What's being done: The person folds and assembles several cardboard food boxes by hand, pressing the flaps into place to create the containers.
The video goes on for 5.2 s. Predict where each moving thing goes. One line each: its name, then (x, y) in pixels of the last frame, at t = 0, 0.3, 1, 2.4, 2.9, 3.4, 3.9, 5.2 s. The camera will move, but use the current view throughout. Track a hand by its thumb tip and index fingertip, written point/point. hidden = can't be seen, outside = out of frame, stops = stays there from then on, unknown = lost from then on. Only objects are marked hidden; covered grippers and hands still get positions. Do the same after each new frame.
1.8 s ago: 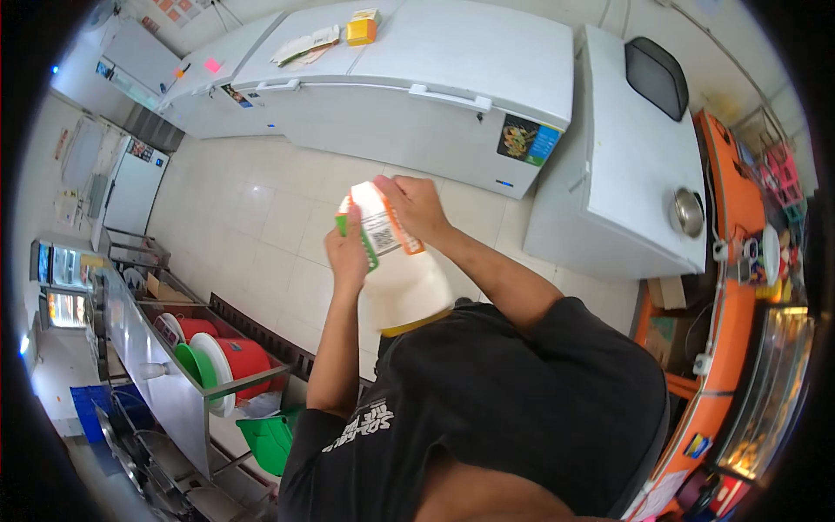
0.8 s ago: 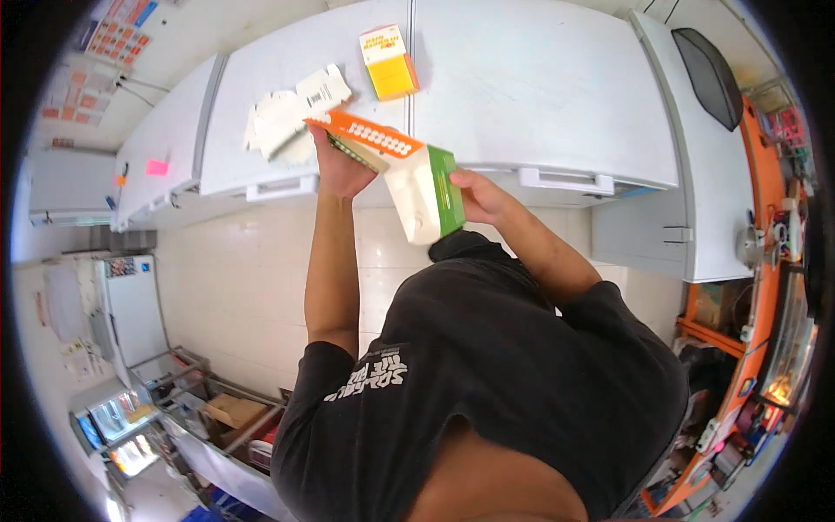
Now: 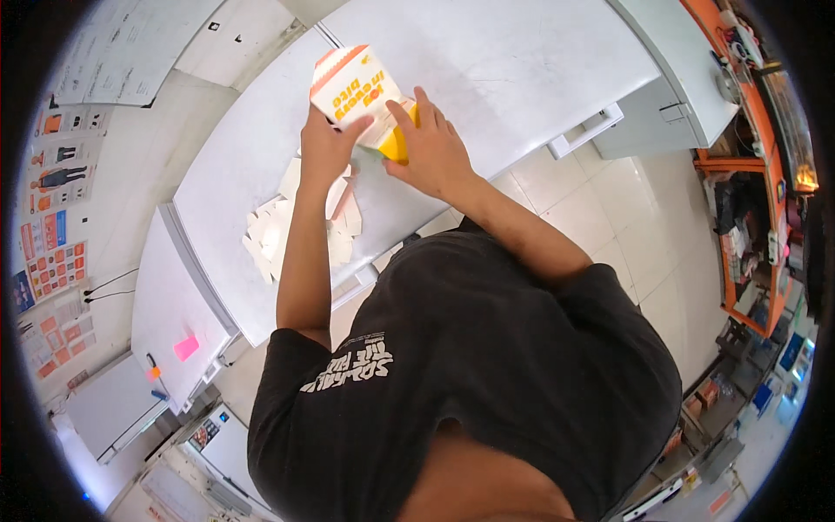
yellow, green and orange cardboard food box: (326, 209) (326, 209) (326, 209) (307, 217) (302, 222) (256, 279) (286, 283) (297, 293)
left hand: (368, 108)/(340, 87) (343, 84)/(335, 85) (342, 98)/(344, 76) (312, 249)/(314, 241) (313, 248)/(316, 241) (246, 264)/(247, 256) (261, 254)/(269, 251) (270, 287)/(271, 263)
right hand: (391, 160)/(390, 104) (366, 135)/(374, 88) (369, 137)/(369, 98) (339, 191)/(342, 179) (331, 252)/(322, 244) (276, 265)/(259, 255) (286, 246)/(288, 237) (292, 239)/(296, 226)

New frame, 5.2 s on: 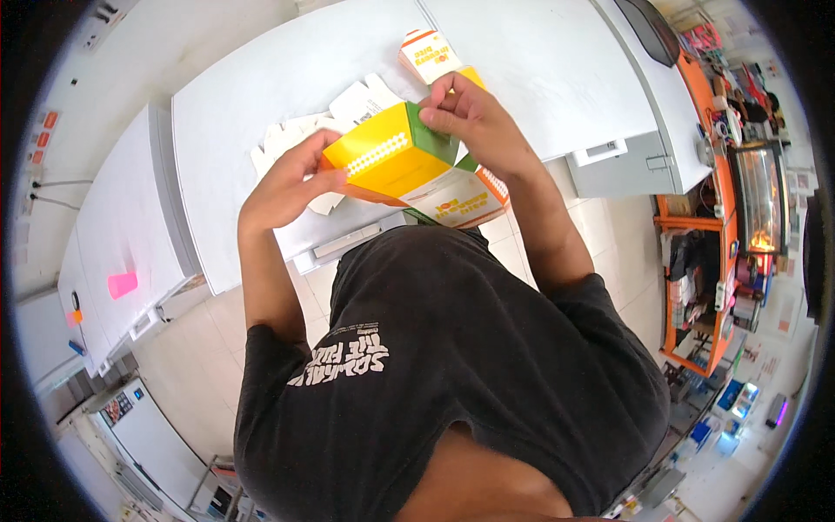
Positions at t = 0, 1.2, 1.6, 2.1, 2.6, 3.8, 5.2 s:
yellow, green and orange cardboard food box: (415, 163) (554, 177) (634, 296) (644, 347) (660, 323) (729, 262) (741, 221)
left hand: (346, 164)/(355, 140) (552, 197)/(552, 188) (623, 313)/(626, 299) (641, 345)/(644, 335) (641, 345)/(650, 338) (722, 270)/(720, 267) (740, 234)/(738, 231)
right hand: (420, 112)/(427, 103) (577, 224)/(584, 214) (625, 335)/(629, 328) (621, 361)/(636, 364) (658, 338)/(652, 340) (727, 276)/(726, 274) (740, 233)/(745, 235)

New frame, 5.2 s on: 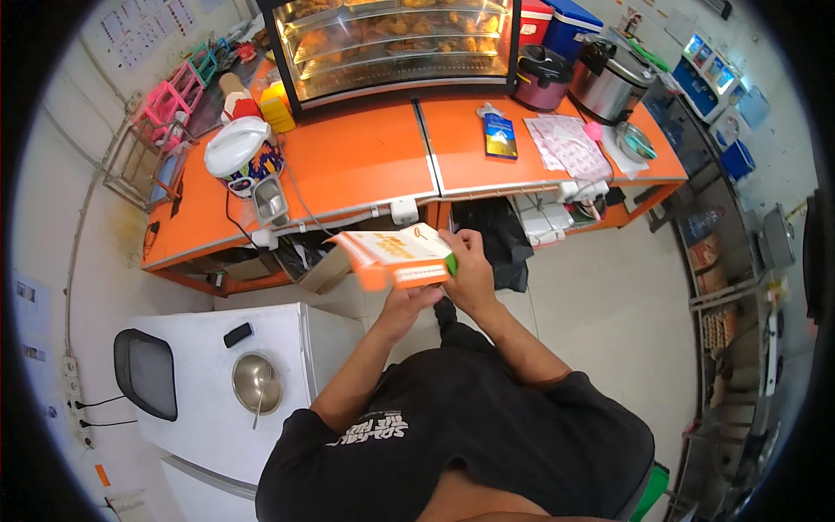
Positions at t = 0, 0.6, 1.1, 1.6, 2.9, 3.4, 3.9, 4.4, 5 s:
yellow, green and orange cardboard food box: (398, 256) (381, 180) (389, 157) (388, 162) (445, 185) (428, 193) (422, 190) stops
left hand: (435, 287)/(432, 258) (402, 172)/(394, 168) (403, 147)/(397, 140) (392, 149)/(387, 139) (433, 171)/(435, 169) (420, 165)/(417, 169) (421, 166)/(418, 166) (426, 164)/(423, 158) (413, 165)/(419, 165)
right hand: (434, 262)/(444, 230) (416, 199)/(416, 166) (436, 136)/(432, 137) (432, 134)/(427, 131) (444, 171)/(445, 156) (434, 164)/(432, 160) (431, 160)/(429, 156) (435, 155)/(432, 148) (436, 168)/(430, 161)

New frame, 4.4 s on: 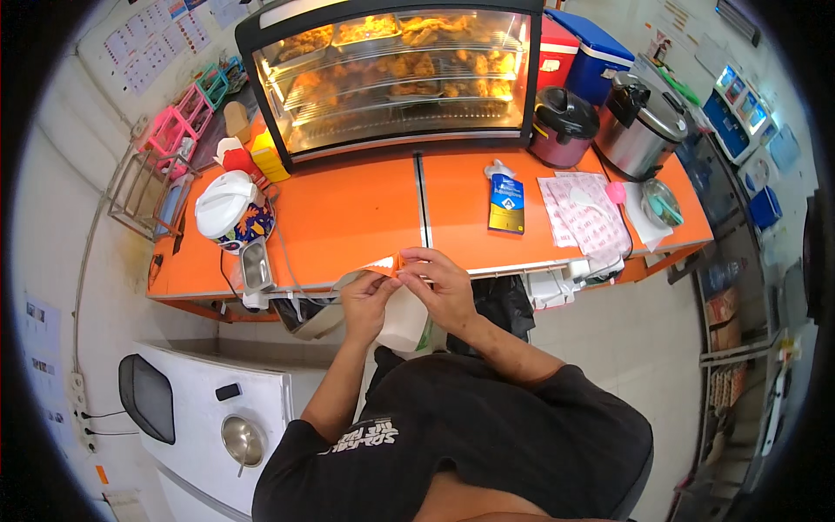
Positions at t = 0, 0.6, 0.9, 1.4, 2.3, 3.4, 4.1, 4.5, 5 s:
yellow, green and orange cardboard food box: (394, 303) (392, 300) (373, 315) (336, 391) outside outside hidden hidden hidden
left hand: (399, 276)/(397, 267) (386, 274)/(394, 271) (368, 298)/(371, 285) (371, 406)/(366, 386) outside outside unknown
right hand: (405, 276)/(403, 266) (409, 283)/(403, 273) (390, 300)/(383, 291) (317, 354)/(315, 346) outside outside unknown

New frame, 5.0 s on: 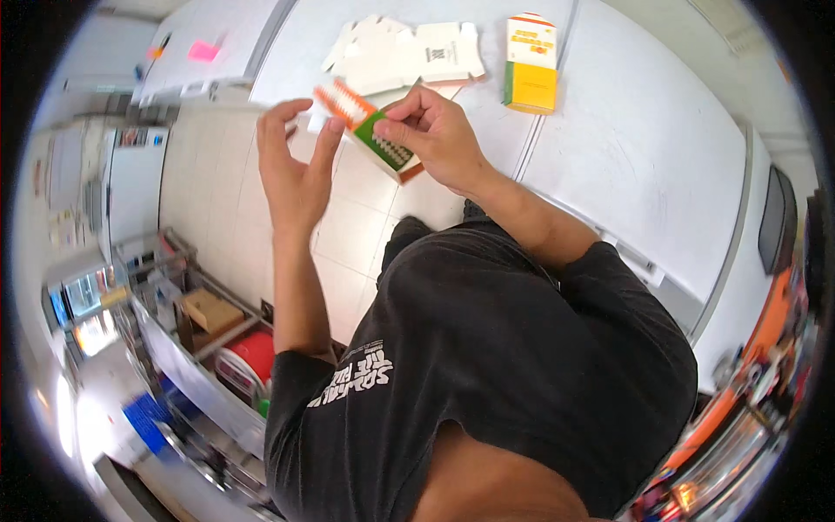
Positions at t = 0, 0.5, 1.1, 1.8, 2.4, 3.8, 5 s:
yellow, green and orange cardboard food box: (369, 130) (424, 91) (404, 126) (434, 89) (538, 66) (534, 55) (532, 67)
yellow, green and orange cardboard food box: (417, 56) (417, 56) (417, 56) (417, 56) (417, 56) (411, 57) (362, 52)
left hand: (340, 124)/(324, 100) (430, 17)/(444, 36) (452, 38)/(452, 55) (462, 17)/(476, 28) outside/(540, 17) (392, 96)/(398, 80) (350, 49)/(354, 48)
right hand: (379, 127)/(386, 121) (495, 34)/(493, 45) (468, 80)/(459, 92) (498, 105)/(478, 87) (505, 96)/(566, 88) (521, 73)/(560, 62) (360, 95)/(370, 75)

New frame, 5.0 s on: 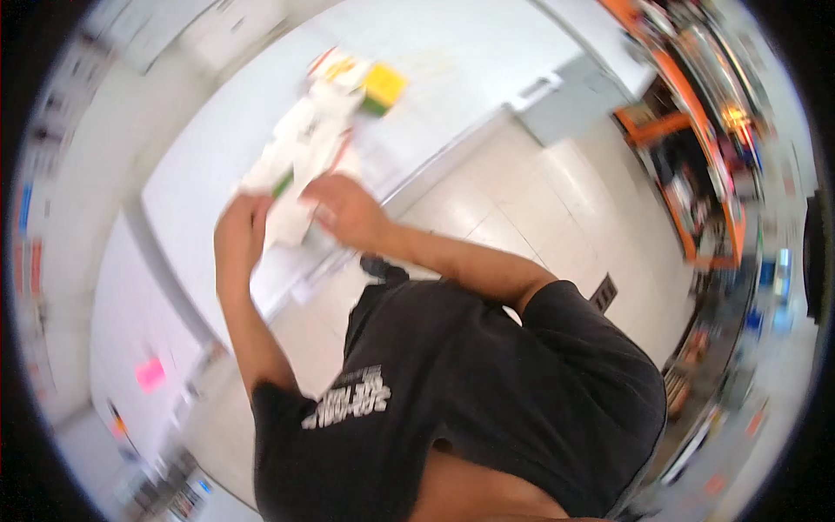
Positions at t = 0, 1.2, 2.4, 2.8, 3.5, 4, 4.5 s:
yellow, green and orange cardboard food box: (303, 163) (507, 316) (515, 226) (521, 208) (505, 202) (508, 192) (514, 198)
left hand: (268, 201)/(265, 201) (504, 272)/(509, 268) (508, 213)/(514, 212) (515, 212)/(513, 204) (507, 219)/(513, 210) (511, 222)/(517, 211) (521, 213)/(528, 200)
right hand: (315, 218)/(304, 197) (507, 296)/(515, 291) (486, 256)/(513, 259) (522, 251)/(535, 245) (527, 237)/(533, 228) (519, 236)/(529, 230) (499, 238)/(520, 222)

